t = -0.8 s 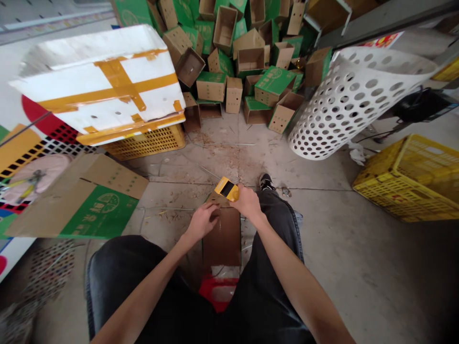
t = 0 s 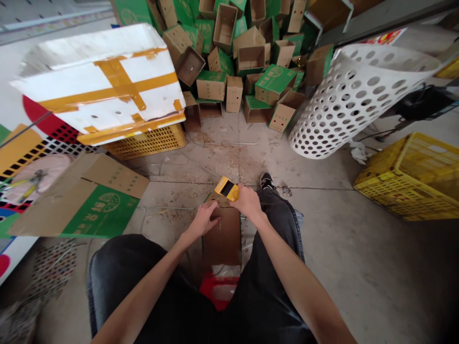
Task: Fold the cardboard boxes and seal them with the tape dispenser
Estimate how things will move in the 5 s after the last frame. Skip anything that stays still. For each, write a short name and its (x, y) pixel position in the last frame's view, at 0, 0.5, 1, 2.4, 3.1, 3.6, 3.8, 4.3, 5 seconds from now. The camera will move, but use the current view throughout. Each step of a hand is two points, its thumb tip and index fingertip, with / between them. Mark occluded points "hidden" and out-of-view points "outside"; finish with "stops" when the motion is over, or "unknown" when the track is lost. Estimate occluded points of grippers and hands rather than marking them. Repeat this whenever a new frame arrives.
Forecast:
yellow tape dispenser: (227, 189) (228, 190) (227, 190) (227, 191) (227, 191) (227, 189) (228, 181) stops
left hand: (218, 217)/(221, 208) (219, 218)/(222, 207) (219, 218)/(221, 210) (221, 222)/(221, 211) (220, 220)/(220, 210) (217, 216)/(219, 208) (220, 217)/(219, 207) (222, 227)/(214, 197) (222, 239)/(205, 213)
right hand: (233, 202)/(237, 191) (233, 202)/(237, 190) (233, 202)/(236, 191) (234, 202)/(236, 191) (233, 202)/(236, 191) (233, 201)/(236, 190) (228, 194)/(234, 184) (225, 190)/(232, 185) (225, 188)/(231, 182)

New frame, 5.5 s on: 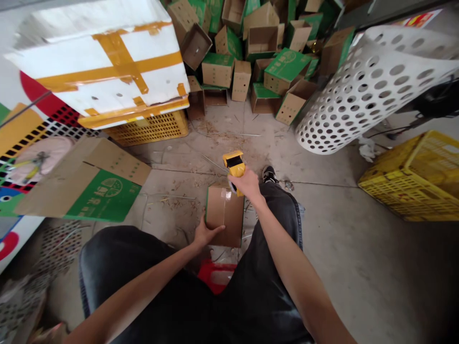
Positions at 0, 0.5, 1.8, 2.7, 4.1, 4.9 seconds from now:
small brown and green cardboard box: (224, 216) (227, 207) (221, 194) (224, 199) (217, 245) (216, 244)
left hand: (223, 226)/(209, 214) (228, 225)/(230, 205) (216, 221)/(226, 211) (219, 215)/(228, 204) (207, 234)/(217, 209) (205, 230)/(215, 208)

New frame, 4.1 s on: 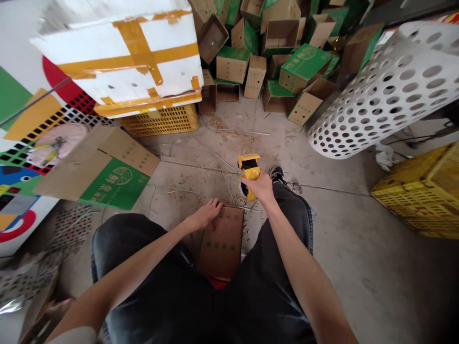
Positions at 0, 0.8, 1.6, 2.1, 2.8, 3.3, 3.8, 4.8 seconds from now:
left hand: (212, 230)/(224, 206) (210, 227)/(221, 206) (210, 229)/(221, 205) (210, 225)/(218, 204) (210, 215)/(221, 203) (211, 222)/(223, 200) (206, 221)/(209, 223) (211, 228)/(209, 229)

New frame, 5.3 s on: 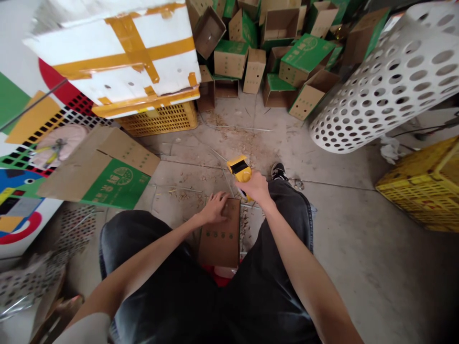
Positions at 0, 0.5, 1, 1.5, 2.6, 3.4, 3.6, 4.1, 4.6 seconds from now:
small brown and green cardboard box: (219, 234) (222, 234) (220, 234) (220, 233) (227, 226) (222, 224) (222, 223) (223, 221) (224, 220)
left hand: (227, 220)/(231, 196) (229, 222)/(233, 199) (229, 222)/(232, 199) (229, 218)/(230, 198) (212, 231)/(229, 213) (222, 230)/(224, 206) (222, 228)/(225, 205) (220, 224)/(223, 204) (226, 226)/(224, 203)

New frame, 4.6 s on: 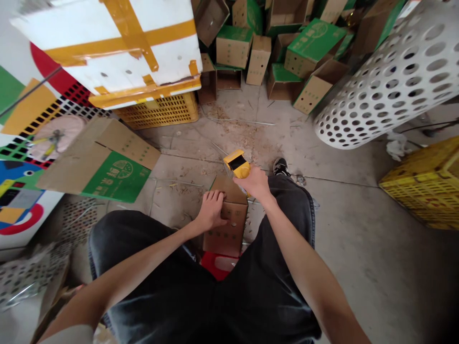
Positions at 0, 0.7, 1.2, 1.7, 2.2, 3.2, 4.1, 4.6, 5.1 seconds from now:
left hand: (227, 221)/(226, 198) (221, 213)/(225, 196) (226, 217)/(225, 196) (227, 217)/(225, 195) (225, 214)/(226, 195) (229, 206)/(228, 197) (230, 226)/(231, 203) (230, 224)/(229, 206) (225, 200)/(226, 192)

